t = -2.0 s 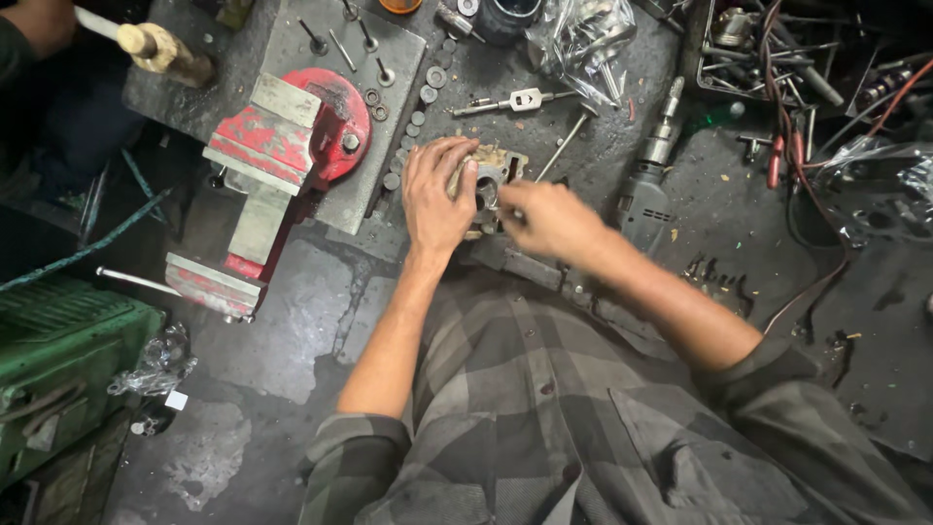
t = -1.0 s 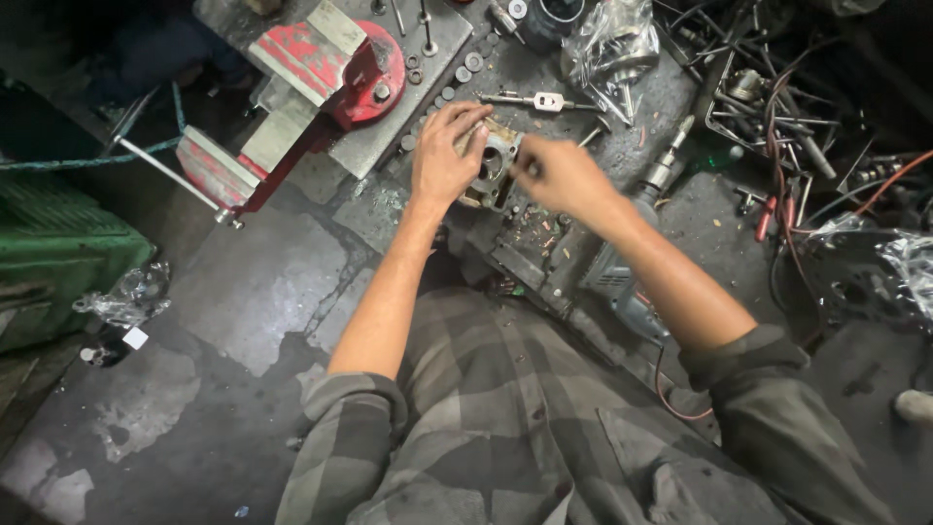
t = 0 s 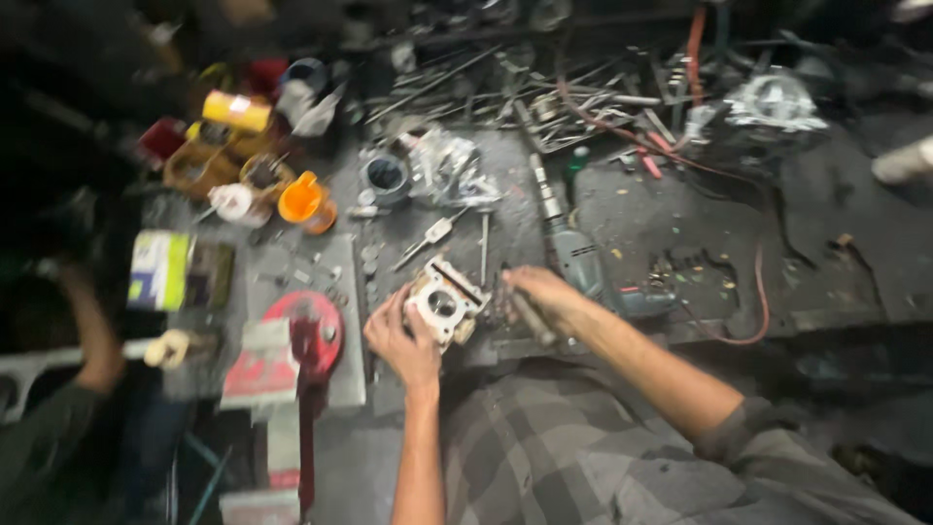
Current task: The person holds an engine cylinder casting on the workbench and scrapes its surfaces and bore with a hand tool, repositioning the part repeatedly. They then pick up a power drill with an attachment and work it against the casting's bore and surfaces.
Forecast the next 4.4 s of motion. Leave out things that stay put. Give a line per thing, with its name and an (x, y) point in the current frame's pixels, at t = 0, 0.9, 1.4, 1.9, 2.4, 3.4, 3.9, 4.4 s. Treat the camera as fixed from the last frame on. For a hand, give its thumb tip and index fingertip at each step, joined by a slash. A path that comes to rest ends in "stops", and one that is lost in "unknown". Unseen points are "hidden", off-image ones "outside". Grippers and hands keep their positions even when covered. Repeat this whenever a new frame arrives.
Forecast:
metal engine cylinder casting: (445, 303) (442, 285) (434, 286) (430, 285) stops
pointed metal scraper tool: (528, 312) (555, 232) (480, 127) stops
green-handled long screwdriver: (573, 175) (573, 175) (571, 162) (601, 141) (524, 223) (479, 245) (493, 241) (542, 181)
left hand: (411, 306)/(405, 288) (425, 289)/(422, 269) (412, 286)/(400, 271) (412, 289)/(416, 282) stops
right hand: (503, 272)/(500, 285) (541, 243)/(538, 218) (560, 121)/(570, 112) (611, 100)/(613, 93) (578, 157)/(551, 193) (546, 201)/(516, 218) (502, 181)/(495, 218) (580, 146)/(538, 124)

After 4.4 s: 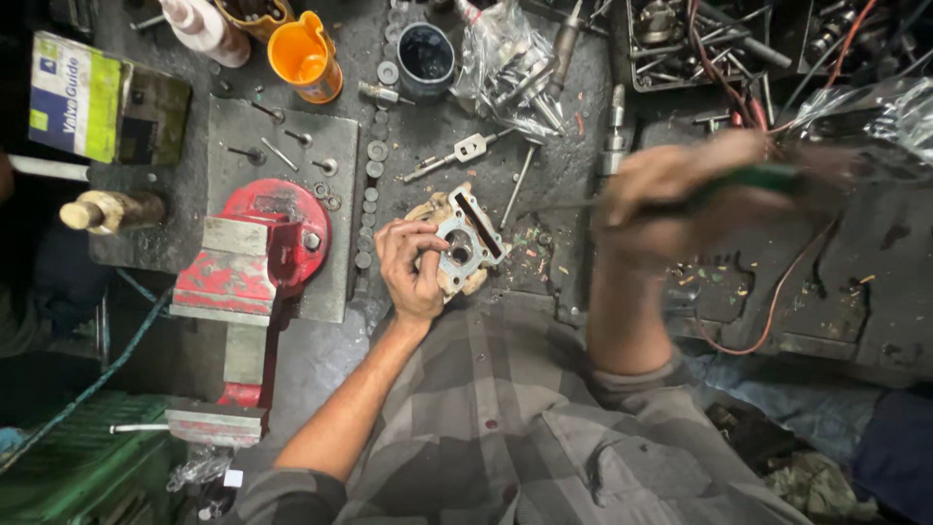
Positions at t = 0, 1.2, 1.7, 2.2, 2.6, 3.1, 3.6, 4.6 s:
green-handled long screwdriver: (663, 195) (565, 232) (564, 230) (516, 230) (596, 203) (521, 216) (579, 199) (594, 195)
left hand: (433, 249)/(439, 245) (435, 251)/(441, 249) (437, 252)/(442, 251) (435, 255)/(442, 252) (437, 252)/(441, 252) (435, 250)/(431, 243) (429, 248)/(414, 231) (406, 257)/(404, 246)
right hand: (779, 207)/(739, 154) (628, 248)/(577, 233) (623, 233)/(574, 235) (590, 233)/(562, 218) (630, 198)/(604, 183) (609, 194)/(584, 174) (671, 176)/(638, 164) (698, 176)/(664, 164)

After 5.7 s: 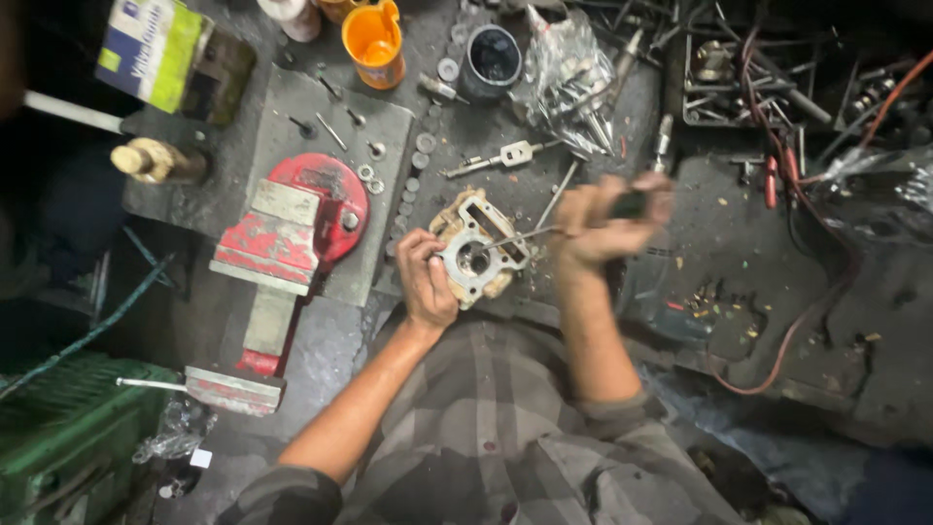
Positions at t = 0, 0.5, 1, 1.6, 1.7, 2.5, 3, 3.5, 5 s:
metal engine cylinder casting: (477, 249) (479, 249) (480, 247) (481, 247) (481, 248) (482, 245) (479, 250) (511, 232) (514, 233)
green-handled long screwdriver: (571, 223) (611, 210) (595, 210) (576, 223) (619, 215) (640, 191) (653, 219) (632, 273) (549, 334)
left hand: (436, 258)/(439, 245) (442, 259)/(446, 247) (446, 260)/(448, 253) (443, 254)/(442, 250) (444, 253)/(442, 252) (443, 253)/(452, 254) (487, 301)/(435, 246) (518, 276)/(491, 202) (525, 273)/(489, 210)
right hand: (684, 198)/(650, 182) (696, 190)/(660, 178) (703, 190)/(670, 171) (676, 195)/(640, 193) (725, 198)/(684, 189) (762, 170)/(717, 162) (787, 194)/(732, 185) (745, 267)/(680, 266) (527, 386)/(541, 358)

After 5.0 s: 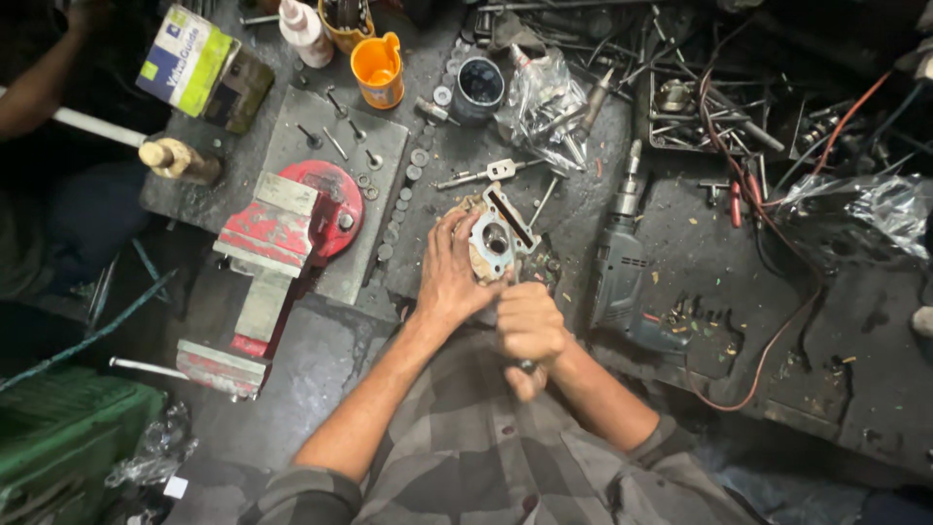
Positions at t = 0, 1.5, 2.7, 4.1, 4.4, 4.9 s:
green-handled long screwdriver: (522, 321) (551, 204) (489, 144) (479, 162) (465, 168) (503, 151)
right hand: (499, 369)/(514, 345) (583, 187)/(557, 172) (492, 84)/(472, 119) (446, 136)/(463, 143) (452, 109)/(451, 137) (506, 90)/(481, 114)

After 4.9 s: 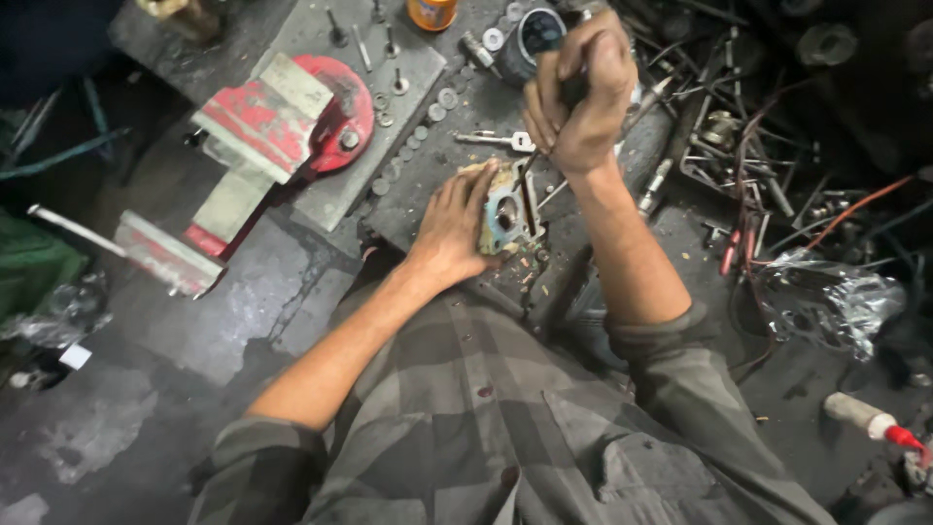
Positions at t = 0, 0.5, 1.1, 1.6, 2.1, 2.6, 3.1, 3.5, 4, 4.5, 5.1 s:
metal engine cylinder casting: (504, 209) (510, 209) (507, 214) (471, 189) (479, 208) (482, 205) stops
green-handled long screwdriver: (554, 124) (566, 189) (571, 291) (542, 286) (561, 239) (594, 248) (577, 230) (580, 228) (584, 231) (559, 216) (573, 211)
left hand: (503, 263)/(490, 159) (505, 264)/(492, 162) (499, 256)/(495, 169) (468, 215)/(445, 128) (482, 220)/(450, 143) (482, 213)/(460, 137) (482, 205)/(462, 127) (486, 202)/(462, 132) (496, 209)/(465, 136) (498, 208)/(462, 130) (494, 205)/(460, 127)
right hand: (586, 57)/(544, 75) (602, 174)/(566, 196) (590, 343)/(578, 338) (541, 345)/(542, 334) (581, 276)/(574, 281) (625, 283)/(605, 289) (606, 272)/(586, 279) (605, 259)/(589, 272) (610, 268)/(590, 278) (577, 258)/(573, 267) (622, 257)/(604, 266)

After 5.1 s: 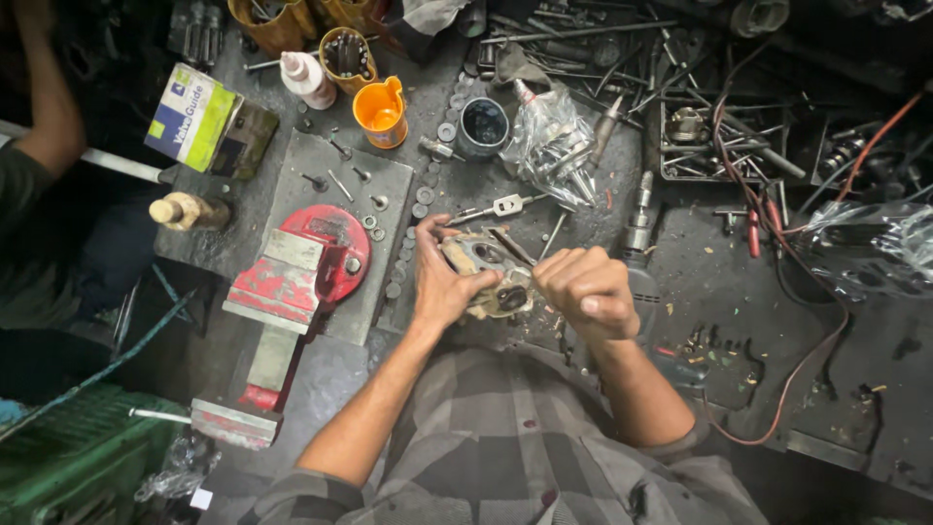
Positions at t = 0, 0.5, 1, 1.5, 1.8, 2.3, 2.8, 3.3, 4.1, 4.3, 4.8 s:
metal engine cylinder casting: (488, 271) (489, 273) (486, 271) (477, 268) (488, 278) (522, 299) (522, 300) (531, 300) stops
green-handled long screwdriver: (554, 279) (568, 289) (565, 280) (539, 279) (613, 299) (580, 311) (573, 310) (589, 315) (616, 357) (601, 355) (602, 355)
left hand: (496, 273)/(442, 217) (494, 276)/(443, 219) (489, 272)/(438, 217) (473, 265)/(432, 215) (491, 281)/(447, 224) (533, 336)/(525, 271) (540, 335)/(527, 270) stops
right hand: (610, 314)/(605, 316) (605, 314)/(609, 320) (615, 305)/(611, 313) (577, 303)/(582, 302) (661, 325)/(646, 332) (605, 324)/(618, 343) (580, 307)/(590, 326) (623, 321)/(614, 345) (656, 383)/(630, 392) (653, 400)/(629, 405) (647, 397)/(625, 404)

